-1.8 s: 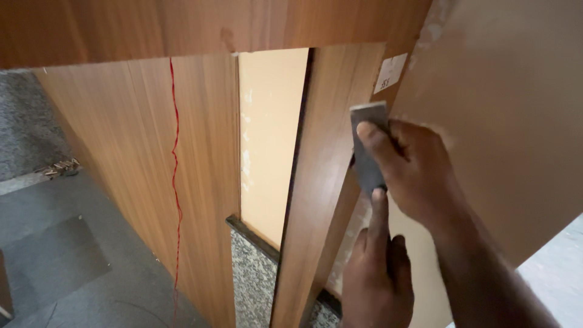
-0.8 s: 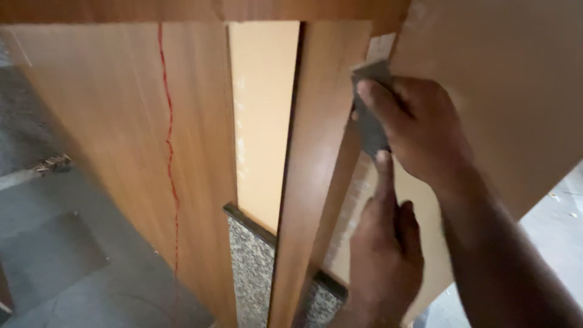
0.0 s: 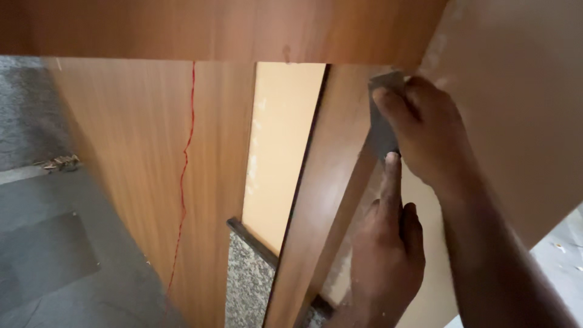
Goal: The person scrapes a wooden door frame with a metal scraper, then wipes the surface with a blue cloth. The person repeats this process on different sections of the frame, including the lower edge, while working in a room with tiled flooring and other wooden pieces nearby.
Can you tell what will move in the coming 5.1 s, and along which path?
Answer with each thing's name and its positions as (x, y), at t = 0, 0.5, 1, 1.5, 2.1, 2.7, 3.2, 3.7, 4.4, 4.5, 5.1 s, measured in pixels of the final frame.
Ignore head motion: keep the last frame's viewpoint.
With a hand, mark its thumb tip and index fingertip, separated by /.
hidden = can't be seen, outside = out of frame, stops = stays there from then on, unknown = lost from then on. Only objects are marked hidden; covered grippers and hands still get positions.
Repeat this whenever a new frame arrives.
wide chisel with wooden handle and blue collar: (388, 160) (385, 158) (382, 154) (354, 176) (342, 221) (342, 214) (344, 221) (348, 219) (362, 181) (362, 179) (367, 169)
left hand: (409, 219)/(387, 164) (405, 206)/(382, 151) (398, 199)/(381, 156) (378, 209)/(343, 167) (345, 260)/(332, 217) (341, 246)/(335, 202) (345, 262)/(337, 218) (351, 256)/(342, 212) (363, 222)/(353, 173) (364, 216)/(355, 166) (372, 205)/(360, 153)
right hand: (382, 101)/(390, 108) (376, 89)/(385, 94) (377, 89)/(387, 100) (388, 86)/(389, 91) (386, 122)/(377, 130) (361, 160)/(358, 155) (360, 171)/(367, 189) (365, 165)/(367, 179) (385, 114)/(389, 139) (385, 115)/(388, 137) (386, 97)/(396, 126)

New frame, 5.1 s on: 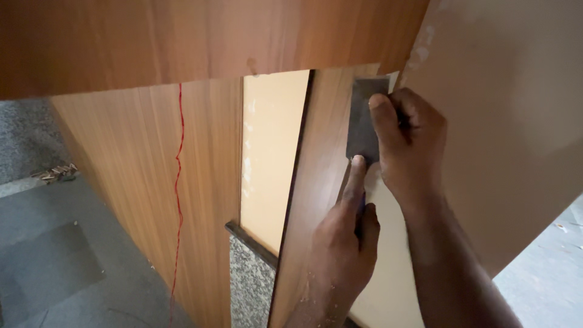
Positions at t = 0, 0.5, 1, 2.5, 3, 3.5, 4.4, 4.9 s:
wide chisel with wooden handle and blue collar: (362, 167) (362, 154) (283, 277) outside hidden hidden hidden hidden
small blue and red block plane: hidden hidden hidden outside outside outside (347, 290) (357, 246)
left hand: (369, 203)/(354, 151) (367, 203)/(345, 156) (296, 309)/(259, 266) outside outside outside (342, 311)/(324, 269) (354, 263)/(341, 226)
right hand: (377, 92)/(389, 120) (385, 84)/(385, 107) (355, 91)/(381, 103) unknown

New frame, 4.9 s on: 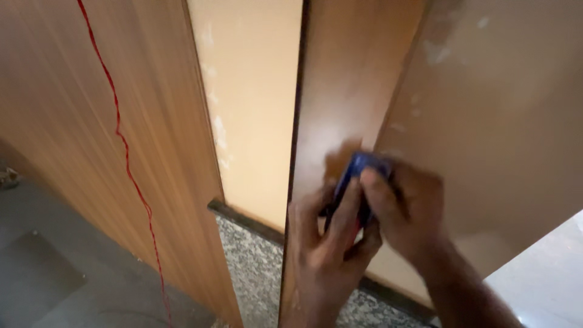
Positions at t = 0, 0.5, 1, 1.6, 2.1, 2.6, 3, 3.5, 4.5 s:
small blue and red block plane: (357, 199) (339, 226) (366, 151) (363, 175) (366, 126) (378, 75) (341, 224) (307, 181) (321, 268)
left hand: (374, 221)/(357, 182) (369, 227)/(349, 193) (387, 185)/(368, 144) (382, 202)/(362, 166) (389, 174)/(367, 132) (405, 131)/(382, 90) (365, 235)/(347, 203) (337, 198)/(309, 163) (336, 284)/(317, 257)
right hand: (368, 173)/(363, 165) (345, 190)/(344, 183) (393, 127)/(383, 126) (374, 150)/(366, 146) (396, 107)/(383, 113) (418, 52)/(418, 79) (347, 198)/(345, 195) (351, 161)/(371, 151) (348, 240)/(358, 222)

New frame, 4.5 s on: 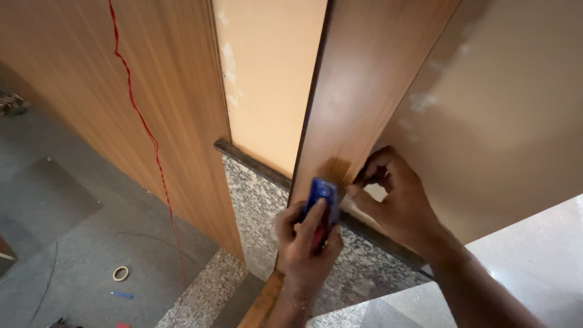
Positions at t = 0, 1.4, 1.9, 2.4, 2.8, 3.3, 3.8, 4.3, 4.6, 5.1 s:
small blue and red block plane: (321, 214) (387, 110) (418, 37) outside (377, 106) (302, 208) (329, 218) (351, 164) (429, 18) outside
left hand: (335, 228)/(320, 203) (398, 151)/(389, 107) (421, 104)/(413, 49) (437, 76)/(425, 11) (411, 128)/(397, 79) (312, 213)/(296, 186) (341, 234)/(328, 205) (375, 180)/(365, 147) (433, 93)/(429, 28) (430, 81)/(424, 19)
right hand: (352, 189)/(364, 173) (394, 99)/(393, 109) (443, 33)/(433, 66) outside/(455, 15) (393, 75)/(390, 84) (348, 155)/(373, 151) (455, 17)/(452, 40) (366, 138)/(372, 142) outside/(447, 35) outside/(447, 32)

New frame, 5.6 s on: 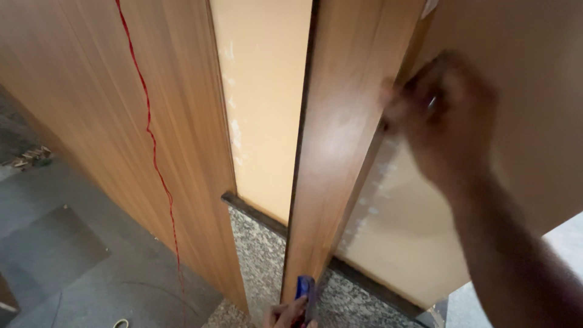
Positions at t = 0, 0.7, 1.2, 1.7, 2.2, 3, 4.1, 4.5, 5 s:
small blue and red block plane: (303, 302) outside outside outside outside outside outside hidden hidden
left hand: (304, 311)/(297, 290) outside outside outside outside outside outside unknown
right hand: (381, 86)/(408, 104) (338, 221)/(354, 222) (321, 262)/(338, 264) (320, 282)/(332, 277) (320, 295)/(332, 288) outside outside outside unknown

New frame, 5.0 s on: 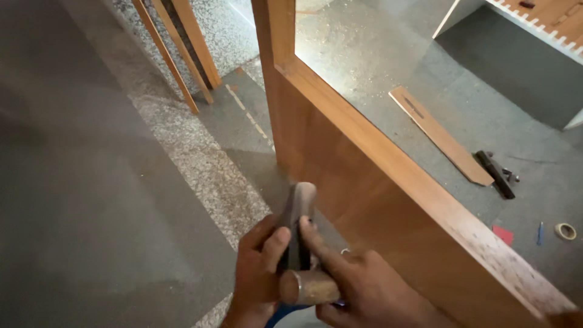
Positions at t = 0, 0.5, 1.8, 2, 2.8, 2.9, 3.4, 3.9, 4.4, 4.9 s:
wide chisel with wooden handle and blue collar: (314, 287) (212, 177) (276, 52) (313, 11) (319, 130) (305, 131) (382, 194) (429, 196) (418, 195) (413, 201)
small blue and red block plane: (296, 235) (201, 146) (252, 35) (287, 21) (369, 119) (375, 135) outside outside outside outside
left hand: (284, 231)/(299, 225) (190, 137)/(209, 139) (250, 36)/(259, 30) (282, 24)/(293, 22) (377, 122)/(380, 136) (386, 140)/(387, 155) outside outside outside outside
right hand: (330, 303)/(307, 225) (219, 175)/(206, 133) (261, 33)/(273, 40) outside (346, 109)/(352, 127) (347, 118)/(352, 139) (392, 175)/(397, 201) (418, 171)/(426, 198) (410, 167)/(408, 199) (401, 176)/(408, 201)

